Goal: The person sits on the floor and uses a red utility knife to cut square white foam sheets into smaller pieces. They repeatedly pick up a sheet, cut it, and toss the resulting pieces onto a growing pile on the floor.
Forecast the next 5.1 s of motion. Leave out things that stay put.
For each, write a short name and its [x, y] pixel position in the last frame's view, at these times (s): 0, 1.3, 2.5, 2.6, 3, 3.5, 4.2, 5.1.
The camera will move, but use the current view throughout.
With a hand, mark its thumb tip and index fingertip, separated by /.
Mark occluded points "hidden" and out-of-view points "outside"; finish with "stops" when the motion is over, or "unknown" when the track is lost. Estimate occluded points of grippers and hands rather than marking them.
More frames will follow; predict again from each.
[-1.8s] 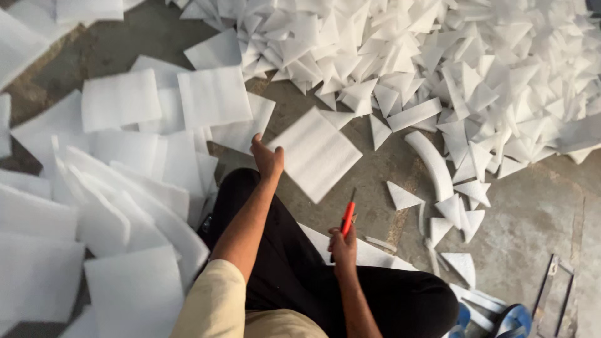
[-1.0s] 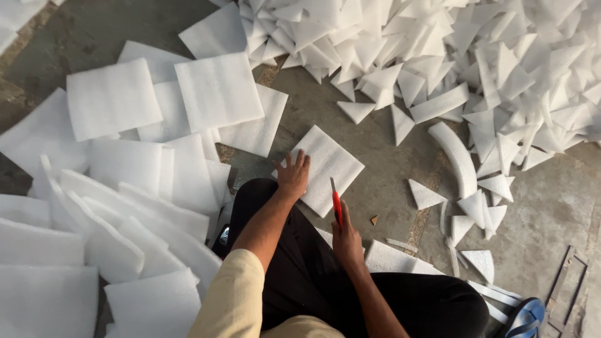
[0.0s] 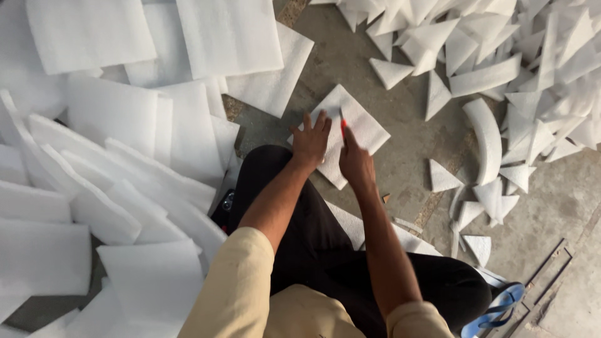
red utility knife: [344, 127] [356, 100] [356, 136] [356, 127] [352, 156] [353, 209] [357, 120] [385, 174]
square white foam sheet: [340, 136] [348, 140] [348, 145] [348, 144] [347, 143] [351, 138] [350, 139] [358, 162]
left hand: [320, 156]/[327, 119] [331, 167]/[336, 123] [333, 172]/[335, 129] [333, 169]/[337, 126] [334, 168]/[337, 126] [337, 154]/[337, 147] [330, 155]/[341, 126] [331, 159]/[345, 142]
right hand: [345, 146]/[346, 122] [353, 123]/[360, 99] [353, 157]/[362, 136] [353, 149]/[361, 128] [352, 176]/[355, 155] [349, 234]/[358, 208] [353, 141]/[361, 121] [376, 191]/[383, 181]

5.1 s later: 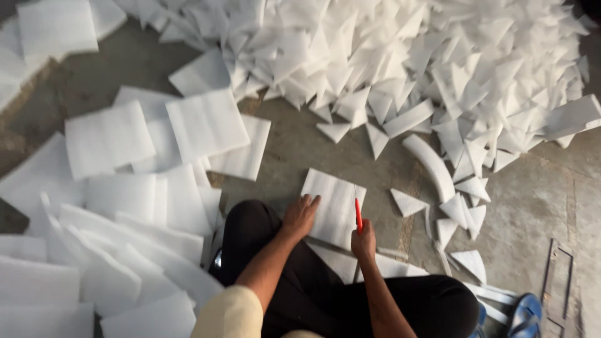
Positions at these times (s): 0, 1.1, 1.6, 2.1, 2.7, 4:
red utility knife: [358, 213] [353, 216] [330, 251] [340, 236] [353, 230] [342, 235]
square white foam sheet: [332, 208] [333, 221] [312, 213] [327, 245] [340, 255] hidden
left hand: [309, 211]/[316, 194] [327, 212]/[326, 200] [309, 213]/[300, 197] [322, 261]/[321, 239] [342, 269]/[341, 231] [225, 155]/[222, 126]
right hand: [355, 229]/[359, 220] [337, 230]/[335, 227] [323, 260]/[329, 249] [327, 258]/[335, 237] [348, 233]/[349, 232] [331, 237]/[332, 231]

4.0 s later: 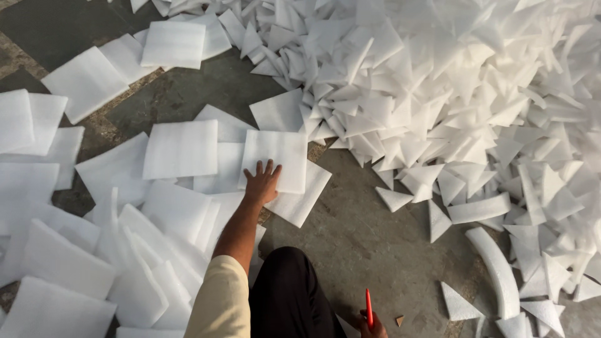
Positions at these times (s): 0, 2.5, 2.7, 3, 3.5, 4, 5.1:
red utility knife: [369, 307] [387, 314] [388, 312] [385, 308] [386, 309] [387, 307] [367, 238]
square white foam sheet: [274, 161] [357, 262] [357, 262] [357, 262] [357, 262] [358, 256] [363, 256]
right hand: [357, 306]/[359, 299] [378, 321]/[380, 318] [378, 318]/[381, 315] [376, 317]/[378, 314] [377, 317]/[379, 314] [377, 321]/[387, 308] [366, 260]/[371, 239]

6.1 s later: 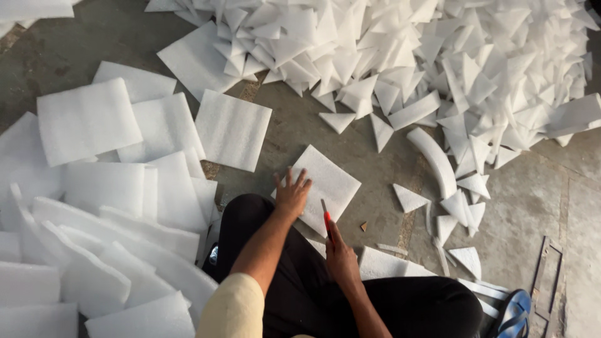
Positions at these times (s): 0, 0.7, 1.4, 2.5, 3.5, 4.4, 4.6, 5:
red utility knife: [327, 219] [309, 154] [329, 222] [329, 251] [320, 166] [363, 202] [377, 211] [349, 202]
square white foam sheet: [316, 190] [314, 186] [318, 177] [317, 182] [319, 184] [331, 208] [341, 217] [335, 204]
left hand: [299, 203]/[309, 178] [301, 194]/[299, 171] [306, 202]/[299, 176] [306, 199]/[299, 181] [304, 196]/[307, 174] [306, 204]/[298, 181] [323, 202]/[311, 187] [345, 202]/[334, 194]
right hand: [328, 242]/[334, 218] [313, 172]/[313, 153] [334, 245]/[335, 221] [332, 273]/[334, 247] [321, 183]/[324, 165] [359, 212]/[365, 200] [364, 214]/[365, 212] [343, 209]/[336, 206]

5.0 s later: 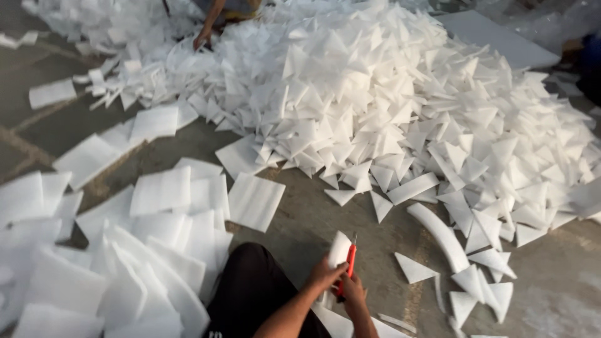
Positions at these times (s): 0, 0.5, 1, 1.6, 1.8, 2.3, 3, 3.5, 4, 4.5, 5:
red utility knife: [350, 261] [341, 253] [298, 280] [332, 261] [381, 259] [378, 246] [363, 260] [348, 271] [355, 270] [367, 263] [359, 261]
square white foam sheet: [336, 261] [319, 261] [298, 266] [301, 267] [304, 262] [328, 278] hidden hidden hidden hidden hidden
square white foam sheet: [254, 202] [254, 202] [254, 202] [254, 202] [254, 202] [254, 202] [255, 190] [307, 238] [322, 247] [291, 242] [312, 255]
left hand: [345, 260]/[339, 255] [309, 255]/[312, 244] [296, 260]/[297, 250] [304, 272]/[297, 259] [300, 260]/[304, 256] [338, 247]/[344, 216] [267, 204]/[259, 182] [300, 252]/[305, 243] [302, 245]/[306, 219] [271, 225]/[270, 218] [297, 244]/[296, 222]
right hand: [344, 267]/[340, 266] [327, 270]/[329, 270] [296, 288]/[300, 274] [326, 280]/[338, 270] [364, 273]/[378, 271] [376, 255]/[380, 256] [361, 267]/[365, 266] [347, 287]/[353, 275] [354, 283]/[360, 272] [363, 276]/[371, 264] [355, 276]/[365, 261]

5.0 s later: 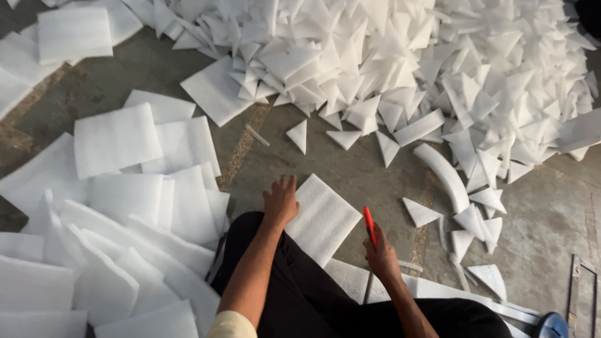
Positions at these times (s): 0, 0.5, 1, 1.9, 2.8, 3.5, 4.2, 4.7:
red utility knife: [369, 224] [330, 208] [316, 169] [341, 259] [323, 164] [341, 258] [324, 182] [337, 265]
square white foam sheet: [317, 219] [318, 200] [321, 203] [327, 202] [329, 200] [329, 196] [327, 202] [328, 201]
left hand: [298, 207]/[295, 182] [307, 218]/[308, 182] [309, 221]/[308, 183] [314, 219]/[309, 200] [319, 222]/[314, 188] [320, 222]/[312, 195] [314, 225]/[312, 191] [317, 219]/[312, 197]
right hand: [366, 241]/[374, 223] [331, 230]/[338, 206] [318, 189]/[320, 167] [346, 287]/[346, 258] [326, 182]/[326, 163] [346, 281]/[346, 253] [325, 201]/[328, 180] [343, 289]/[342, 261]

